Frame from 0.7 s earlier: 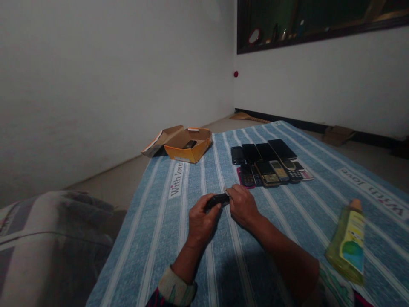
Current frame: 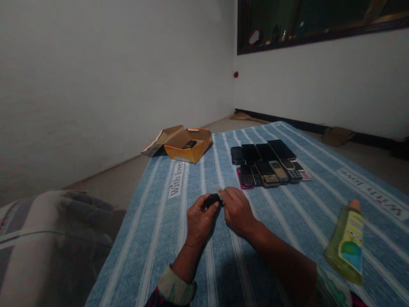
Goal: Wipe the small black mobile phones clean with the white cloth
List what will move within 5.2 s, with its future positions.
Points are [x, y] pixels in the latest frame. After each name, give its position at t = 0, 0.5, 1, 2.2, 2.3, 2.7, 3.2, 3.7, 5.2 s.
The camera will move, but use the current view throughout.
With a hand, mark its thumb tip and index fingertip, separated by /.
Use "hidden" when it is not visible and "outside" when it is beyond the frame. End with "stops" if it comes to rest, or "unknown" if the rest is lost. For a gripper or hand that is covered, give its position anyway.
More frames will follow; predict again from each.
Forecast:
left hand: [218, 202]/[215, 196] [217, 202]/[213, 196] [216, 200]/[212, 195] [212, 207]/[207, 197] [213, 209]/[210, 203] [216, 208]/[212, 208] [217, 208]/[212, 208] [218, 209]/[213, 207] [222, 211]/[221, 203]
right hand: [225, 200]/[217, 194] [222, 202]/[214, 193] [220, 202]/[214, 195] [227, 198]/[220, 191] [225, 199]/[219, 194] [226, 198]/[221, 196] [228, 198]/[222, 196] [226, 202]/[222, 202] [222, 203]/[218, 203]

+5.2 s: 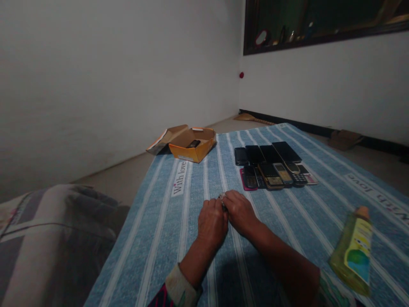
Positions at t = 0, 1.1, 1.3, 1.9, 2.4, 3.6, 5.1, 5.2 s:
left hand: [224, 211]/[223, 203] [227, 206]/[222, 196] [227, 207]/[220, 195] [226, 207]/[223, 200] [227, 212]/[223, 201] [226, 213]/[224, 202] [224, 212]/[220, 191] [225, 212]/[220, 191]
right hand: [224, 203]/[220, 203] [233, 201]/[225, 200] [234, 203]/[225, 200] [232, 206]/[224, 204] [230, 205]/[223, 200] [228, 206]/[222, 203] [224, 203]/[221, 201] [223, 204]/[221, 201]

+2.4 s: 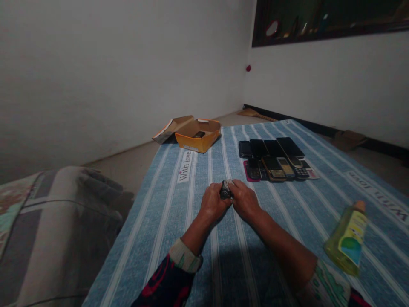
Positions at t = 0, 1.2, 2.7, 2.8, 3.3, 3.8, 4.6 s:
left hand: [229, 199]/[226, 189] [228, 199]/[226, 190] [226, 199]/[223, 179] [227, 199]/[223, 180] [229, 197]/[225, 178] [230, 196]/[228, 180] [232, 196]/[229, 181]

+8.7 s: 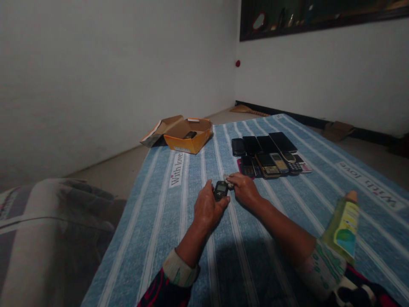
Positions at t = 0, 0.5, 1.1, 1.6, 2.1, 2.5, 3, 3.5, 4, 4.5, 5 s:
small black keypad phone: [220, 191] [220, 191] [219, 195] [218, 196] [218, 196] [223, 192] [223, 190] [224, 183] [223, 184] [220, 184] [219, 184]
small white cloth: [229, 182] [227, 182] [217, 188] [217, 187] [217, 188] [231, 183] [230, 184] [229, 181] [230, 179] [225, 178] [223, 177]
left hand: [226, 197]/[211, 180] [224, 198]/[215, 197] [220, 198]/[220, 192] [219, 199]/[219, 195] [220, 199]/[219, 195] [218, 201]/[219, 194] [220, 198]/[219, 194] [226, 183]/[224, 187] [225, 185]/[225, 185] stops
right hand: [234, 183]/[223, 183] [233, 184]/[222, 181] [219, 191]/[215, 194] [220, 192]/[220, 196] [220, 192]/[219, 196] [234, 184]/[225, 186] [236, 186]/[225, 186] [234, 184]/[223, 181] [235, 182]/[222, 182] [232, 182]/[219, 179] [229, 183]/[217, 179]

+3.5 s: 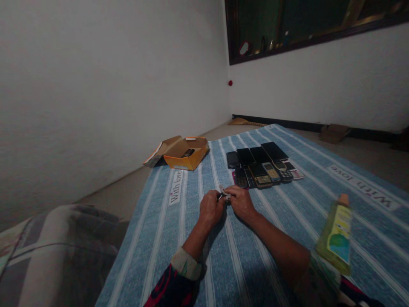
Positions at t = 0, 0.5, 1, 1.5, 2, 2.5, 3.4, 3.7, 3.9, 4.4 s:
small black keypad phone: [221, 197] [218, 198] [215, 198] [214, 199] [216, 198] [215, 197] [204, 212] [207, 211] stops
small white cloth: [226, 194] [226, 193] [221, 192] [219, 192] [222, 189] [218, 195] [210, 205] [210, 207] [211, 206] [214, 203]
left hand: [223, 197]/[222, 201] [220, 199]/[221, 199] [218, 198]/[219, 197] [218, 199]/[219, 197] [219, 199]/[220, 195] [215, 197]/[215, 193] [209, 215]/[209, 213] [211, 214]/[212, 216] stops

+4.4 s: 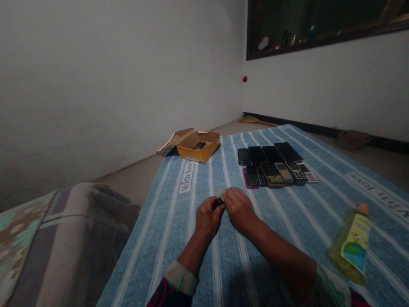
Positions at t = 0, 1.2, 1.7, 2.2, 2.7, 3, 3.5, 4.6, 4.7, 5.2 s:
small black keypad phone: [219, 202] [222, 201] [221, 202] [221, 203] [222, 202] [222, 202] [222, 200] [222, 200] [224, 199] [229, 207]
small white cloth: [223, 195] [228, 190] [227, 192] [226, 192] [228, 191] [227, 190] [228, 193] [230, 196] [233, 194] [222, 202]
right hand: [225, 198]/[223, 202] [229, 193]/[225, 197] [228, 195]/[222, 198] [229, 195]/[220, 195] [231, 195]/[222, 194] [230, 193]/[222, 192] [230, 194]/[226, 197] [232, 197]/[229, 198] [234, 193]/[231, 196] [228, 202]/[223, 206]

